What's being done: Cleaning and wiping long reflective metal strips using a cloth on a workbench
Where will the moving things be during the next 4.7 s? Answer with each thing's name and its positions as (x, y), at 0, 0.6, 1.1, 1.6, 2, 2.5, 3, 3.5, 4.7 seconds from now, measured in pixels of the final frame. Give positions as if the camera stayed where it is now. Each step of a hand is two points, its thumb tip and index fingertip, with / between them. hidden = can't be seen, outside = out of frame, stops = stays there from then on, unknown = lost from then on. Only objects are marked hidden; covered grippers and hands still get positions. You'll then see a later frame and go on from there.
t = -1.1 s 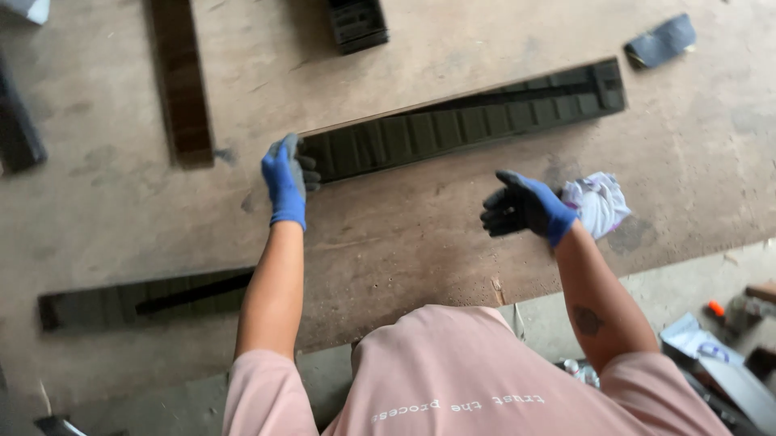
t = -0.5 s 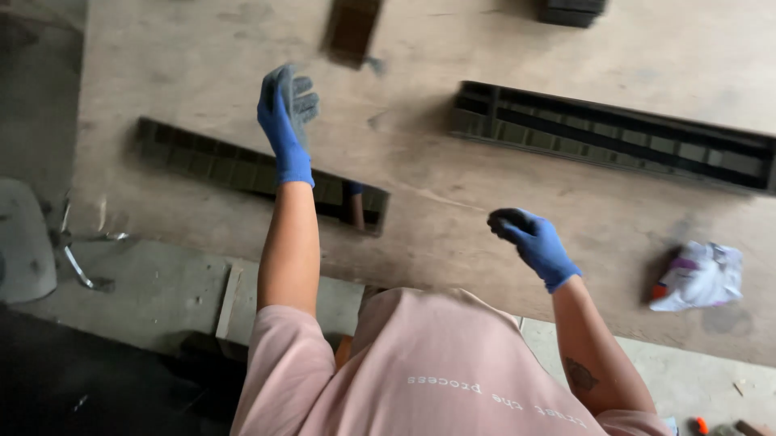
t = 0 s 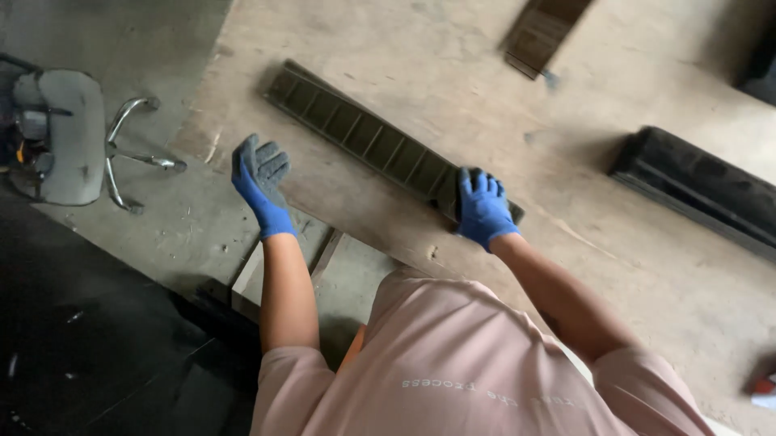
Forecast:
long tinted glass strip: (390, 148) (386, 153) (517, 244) (583, 297) (616, 297) (632, 302) (624, 290) (626, 288) (633, 288)
white and purple cloth: (765, 390) (765, 390) (765, 390) (765, 390) outside (676, 314) (683, 309) (696, 317) (706, 321)
left hand: (251, 144)/(260, 137) (293, 137)/(321, 137) (286, 139)/(352, 140) (456, 286)/(489, 264) (512, 305)/(533, 282) (536, 242)/(550, 241) (513, 207)/(536, 237) (521, 209)/(541, 232) (532, 208)/(550, 229)
right hand: (458, 232)/(463, 169) (465, 244)/(470, 165) (616, 310)/(628, 247) (662, 359)/(679, 299) outside (681, 318)/(699, 312) (661, 300)/(695, 297) (700, 317)/(717, 309) (710, 320)/(737, 317)

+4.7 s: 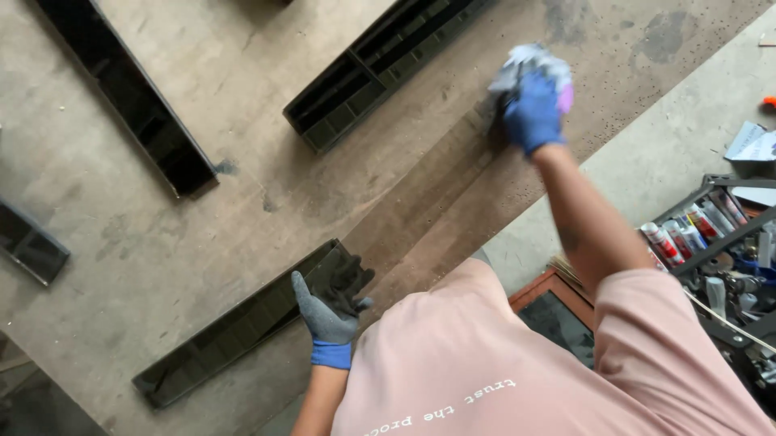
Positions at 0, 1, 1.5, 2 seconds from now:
long tinted glass strip: (433, 183) (401, 211) (407, 191) (421, 185)
white and purple cloth: (531, 80) (286, 312) (367, 236) (393, 237)
left hand: (296, 276)/(336, 250) (265, 291)/(308, 244) (276, 284)/(322, 243) (272, 279)/(316, 245)
right hand: (509, 103)/(516, 76) (331, 327)/(301, 308) (392, 256)/(373, 231) (407, 257)/(391, 233)

